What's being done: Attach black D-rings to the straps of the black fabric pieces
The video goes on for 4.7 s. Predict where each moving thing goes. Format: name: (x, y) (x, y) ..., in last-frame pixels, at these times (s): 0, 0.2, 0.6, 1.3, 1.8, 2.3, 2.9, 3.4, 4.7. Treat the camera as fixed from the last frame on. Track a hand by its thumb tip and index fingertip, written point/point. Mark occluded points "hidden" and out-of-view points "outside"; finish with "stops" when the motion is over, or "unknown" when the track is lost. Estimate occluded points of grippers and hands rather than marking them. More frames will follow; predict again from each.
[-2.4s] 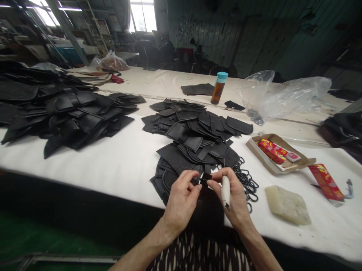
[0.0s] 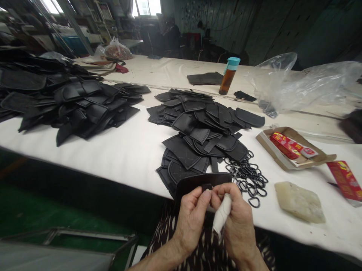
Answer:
white-handled awl: (222, 212) (221, 211) (231, 193) (239, 203) (238, 201) (239, 199) (236, 191) (235, 188) outside
black fabric piece with strap: (203, 187) (203, 185) (201, 185) (205, 188) (203, 187) (202, 186) (203, 182) (203, 181) (211, 170)
black D-ring: hidden hidden (203, 200) (201, 207) (200, 206) (200, 203) (201, 198) (202, 197) (209, 183)
left hand: (211, 190)/(215, 202) (210, 187)/(213, 203) (204, 186)/(212, 194) (203, 188)/(208, 197) (201, 187)/(207, 196) (202, 186)/(209, 193) (203, 181)/(209, 188) (204, 181)/(209, 187) (214, 175)/(216, 175)
right hand: (213, 193)/(216, 198) (212, 193)/(214, 200) (221, 180)/(226, 181) (221, 182)/(229, 188) (220, 181)/(228, 187) (221, 179)/(230, 184) (220, 173)/(228, 179) (219, 171)/(227, 177) outside/(358, 228)

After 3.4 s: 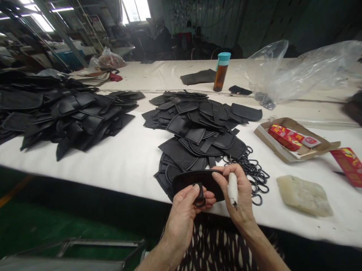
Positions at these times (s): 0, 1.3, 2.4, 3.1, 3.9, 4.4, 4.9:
white-handled awl: (232, 189) outside outside (267, 193) (251, 193) (279, 216) (284, 220)
black fabric piece with strap: (199, 184) (199, 172) (200, 172) (208, 177) stops
black D-ring: (199, 201) (207, 185) (209, 186) (211, 189) (209, 189) (206, 191) (204, 192)
left hand: (200, 184)/(206, 189) (211, 176)/(213, 176) (210, 177)/(213, 177) (212, 178)/(219, 183) (208, 177)/(216, 182) (203, 175)/(213, 184) (203, 175)/(211, 185)
right hand: (215, 172)/(223, 177) outside outside (250, 177)/(247, 189) (232, 180)/(232, 189) (247, 198)/(250, 206) (253, 203)/(257, 207)

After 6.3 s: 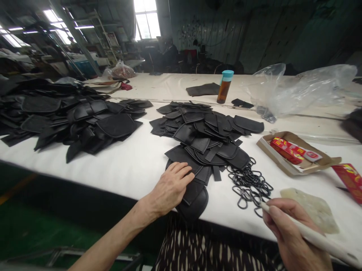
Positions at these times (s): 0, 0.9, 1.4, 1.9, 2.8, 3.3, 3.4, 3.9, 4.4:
white-handled awl: (303, 230) (259, 240) hidden hidden (250, 207) (253, 203) (244, 196) (233, 199) (231, 210)
black fabric piece with strap: (191, 196) (206, 211) (223, 228) (227, 218) (219, 209) (220, 211) (220, 212) (216, 212) (214, 215)
black D-ring: hidden hidden hidden hidden hidden (239, 182) (230, 175) (220, 181) (218, 190)
left hand: (186, 182)/(196, 178) (226, 250)/(237, 237) (221, 201)/(222, 197) (218, 186)/(223, 191) (222, 183)/(222, 194) (221, 184)/(222, 188) (220, 184)/(222, 190) (220, 185)/(223, 193) (218, 188)/(221, 181)
right hand: (269, 206)/(268, 209) (241, 218)/(237, 219) unknown

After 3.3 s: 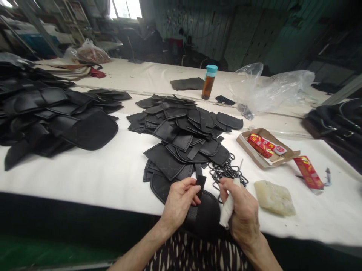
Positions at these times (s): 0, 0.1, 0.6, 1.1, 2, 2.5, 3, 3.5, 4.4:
white-handled awl: (230, 202) (222, 196) (211, 201) (209, 211) (221, 198) (200, 250) (205, 228) stops
black fabric piece with strap: (199, 212) (199, 212) (195, 213) (192, 218) (198, 200) (193, 196) stops
black D-ring: (218, 181) (210, 176) (199, 183) (197, 192) (204, 180) (188, 211) hidden hidden hidden
left hand: (201, 185)/(202, 188) (200, 185)/(202, 190) (200, 186)/(203, 193) (198, 189)/(201, 181) (191, 187)/(199, 209) (196, 193)/(198, 199) (192, 193)/(196, 201) (196, 203)/(202, 210) (195, 200)/(199, 216)
right hand: (223, 190)/(219, 186) (218, 186)/(213, 184) (204, 193)/(200, 194) (204, 196)/(199, 200) (208, 184)/(209, 184) (199, 227)/(189, 239) (200, 207)/(197, 207) (201, 208)/(199, 210) (202, 207)/(200, 212)

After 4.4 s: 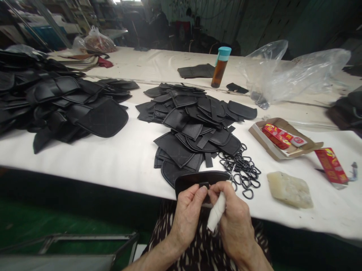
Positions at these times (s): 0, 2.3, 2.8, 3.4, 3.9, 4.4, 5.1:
white-handled awl: (217, 210) hidden hidden (307, 230) (315, 228) (345, 233) (352, 208)
black fabric piece with strap: (202, 182) hidden hidden (204, 172) (203, 173) (206, 171) (212, 168)
black D-ring: hidden hidden hidden (198, 187) (198, 188) (201, 186) (210, 182)

